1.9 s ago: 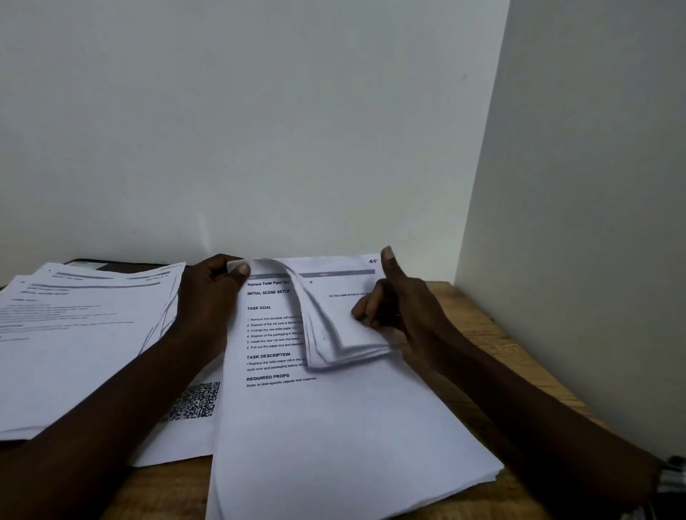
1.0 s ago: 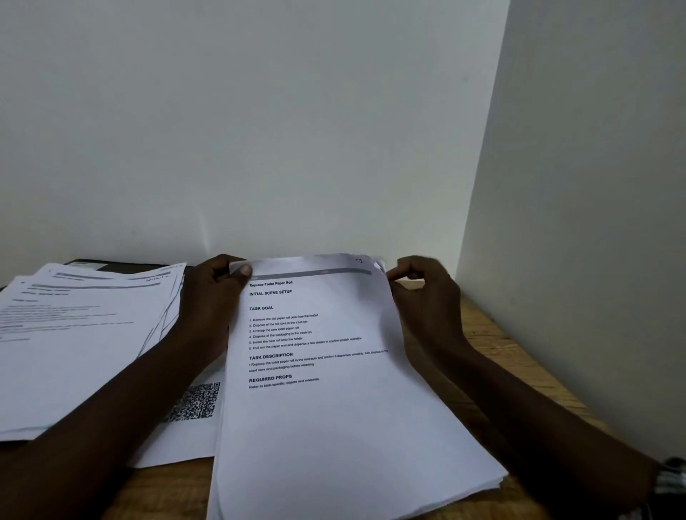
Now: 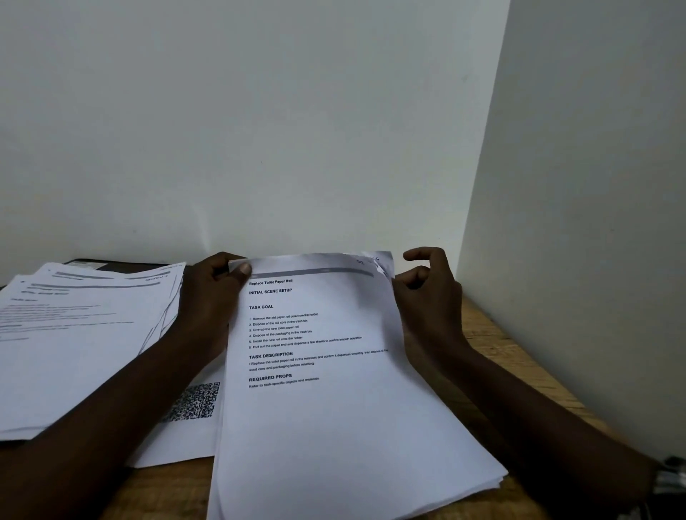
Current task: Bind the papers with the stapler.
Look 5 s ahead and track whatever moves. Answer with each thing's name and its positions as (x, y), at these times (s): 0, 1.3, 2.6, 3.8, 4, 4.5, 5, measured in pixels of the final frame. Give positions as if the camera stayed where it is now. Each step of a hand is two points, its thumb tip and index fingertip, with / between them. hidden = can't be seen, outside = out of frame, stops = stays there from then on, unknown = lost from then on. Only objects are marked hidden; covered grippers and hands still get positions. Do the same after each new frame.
stack of printed text pages: (332, 381) (329, 380) (329, 385) (327, 398) (329, 400) (338, 406) (340, 410)
left hand: (248, 267)/(254, 266) (247, 266)/(253, 268) (253, 269)/(259, 268) (276, 277)/(283, 266) (273, 283)/(280, 271) (270, 307)/(272, 296) (275, 311)/(275, 300)
right hand: (389, 277)/(405, 258) (380, 276)/(395, 261) (366, 254)/(378, 226) (391, 294)/(384, 311) (390, 292)/(377, 299) (388, 299)/(376, 298) (343, 271)/(335, 260)

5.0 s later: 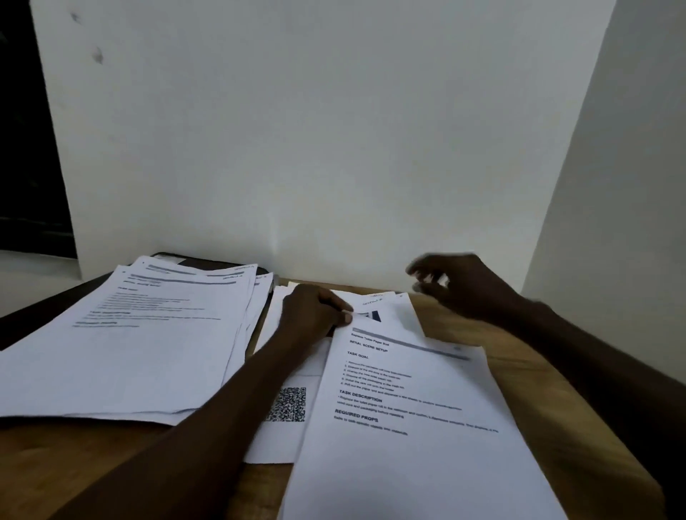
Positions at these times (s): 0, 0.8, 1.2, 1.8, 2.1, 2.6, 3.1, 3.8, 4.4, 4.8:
stack of printed text pages: (413, 429) (342, 409) (344, 412) (346, 411) (360, 397) (383, 404) (393, 409) stops
small blue and silver stapler: hidden hidden (281, 282) (284, 284) (312, 244) (382, 300) (382, 310) (371, 312) (374, 308) (377, 302)
left hand: (349, 323)/(352, 313) (287, 312)/(289, 302) (288, 315)/(290, 306) (288, 315)/(290, 305) (298, 307)/(302, 297) (330, 303)/(333, 295) (345, 301)/(352, 299) (349, 297)/(362, 299) (379, 328)/(363, 307) (379, 310)/(363, 302)
right hand: (417, 289)/(409, 277) (278, 278)/(260, 273) (287, 284)/(281, 286) (290, 287)/(287, 282) (309, 250)/(312, 244) (375, 319)/(367, 286) (368, 323)/(367, 293) (368, 317)/(362, 301) (377, 312)/(371, 298) (378, 304)/(372, 293)

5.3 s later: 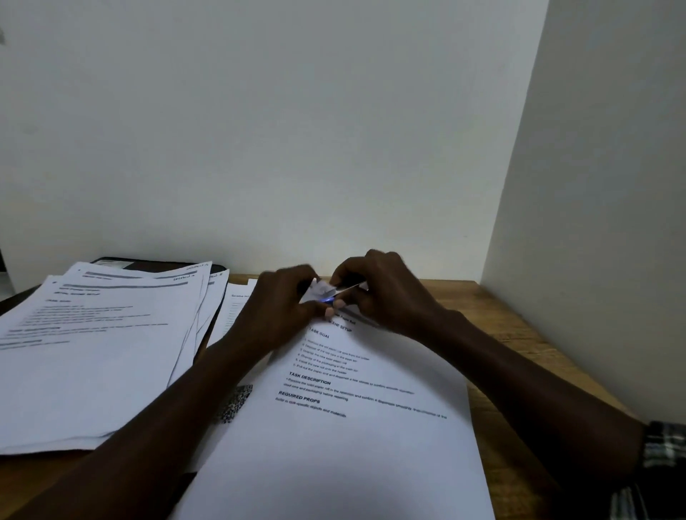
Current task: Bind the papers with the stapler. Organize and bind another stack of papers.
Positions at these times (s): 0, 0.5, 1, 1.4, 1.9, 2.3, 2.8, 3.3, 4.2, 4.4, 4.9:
stack of printed text pages: (356, 399) (361, 411) (364, 413) (365, 410) (369, 412) (369, 413) (360, 408) (366, 393) (519, 376) (519, 380) (538, 371)
small blue and silver stapler: (337, 294) (343, 314) (341, 314) (345, 307) (372, 292) (386, 287) (374, 302) (378, 306) (387, 312) (387, 312) (393, 315)
left hand: (340, 306)/(322, 296) (318, 318)/(327, 304) (319, 320)/(319, 312) (323, 312)/(323, 305) (336, 309)/(315, 319) (332, 312)/(323, 306) (331, 299)/(314, 291) (325, 285)/(316, 281) (505, 363)/(459, 308) (515, 357)/(470, 308) (388, 289)/(370, 266)
right hand: (341, 294)/(335, 285) (350, 318)/(338, 293) (355, 307)/(345, 303) (353, 299)/(353, 300) (375, 294)/(374, 284) (388, 281)/(399, 287) (374, 306)/(373, 303) (417, 269)/(425, 262) (524, 328)/(522, 302) (510, 323)/(514, 310) (397, 320)/(396, 289)

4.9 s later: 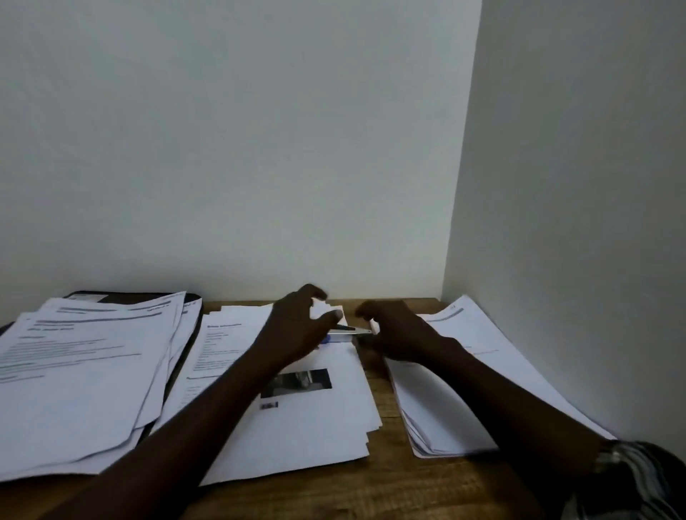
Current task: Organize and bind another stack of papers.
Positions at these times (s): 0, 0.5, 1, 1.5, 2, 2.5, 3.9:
small blue and silver stapler: (349, 335) (344, 304) (357, 312) (373, 322) (394, 335) hidden hidden
stack of pages with photos and QR codes: (273, 386) (273, 386) (273, 386) (256, 388) (268, 254) (251, 277) (249, 343)
left hand: (341, 311)/(327, 291) (300, 360)/(291, 343) (284, 339)/(269, 329) (281, 344)/(267, 330) (247, 245)/(235, 229) (229, 243)/(215, 223) (209, 308)/(217, 292)
right hand: (355, 339)/(354, 310) (353, 309)/(353, 309) (355, 313)/(368, 299) (317, 348)/(322, 346) (360, 220)/(355, 215) (323, 239)/(341, 216) (322, 286)/(333, 293)

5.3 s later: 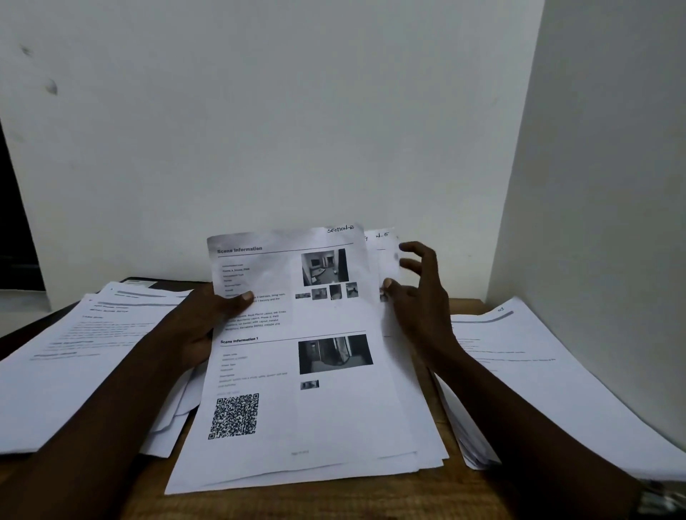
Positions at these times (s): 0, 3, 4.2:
stack of pages with photos and QR codes: (300, 343) (250, 310) (291, 328)
sheet with wide photo and QR code: hidden (337, 393) (335, 477)
left hand: (254, 301)/(264, 282) (217, 274)/(215, 275) (239, 294)/(244, 277)
right hand: (386, 278)/(397, 250) (385, 309)/(384, 311) (383, 267)/(383, 276)

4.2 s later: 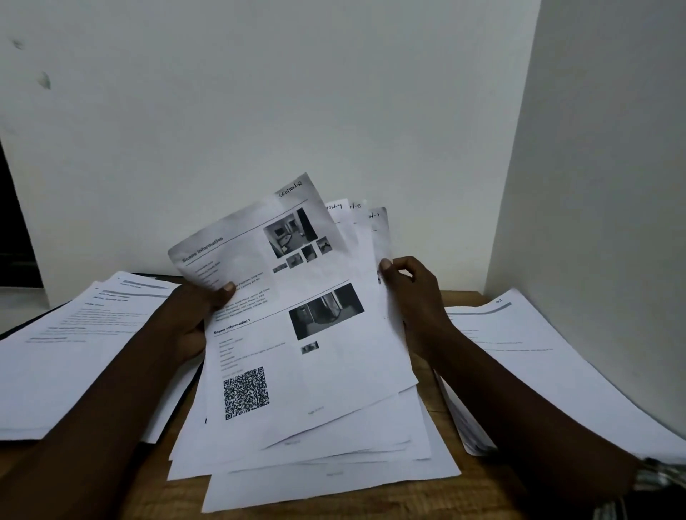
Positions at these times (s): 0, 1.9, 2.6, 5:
stack of pages with photos and QR codes: (292, 322) (223, 275) (291, 322) (213, 274)
sheet with small photos and QR code: hidden (323, 386) (342, 474) (342, 474)
left hand: (239, 288)/(244, 271) (213, 279)/(213, 283) (236, 286)/(238, 266) (215, 278)/(217, 283)
right hand: (382, 260)/(382, 269) (375, 321)/(369, 318) (368, 265)/(366, 266) (385, 308)/(383, 313)

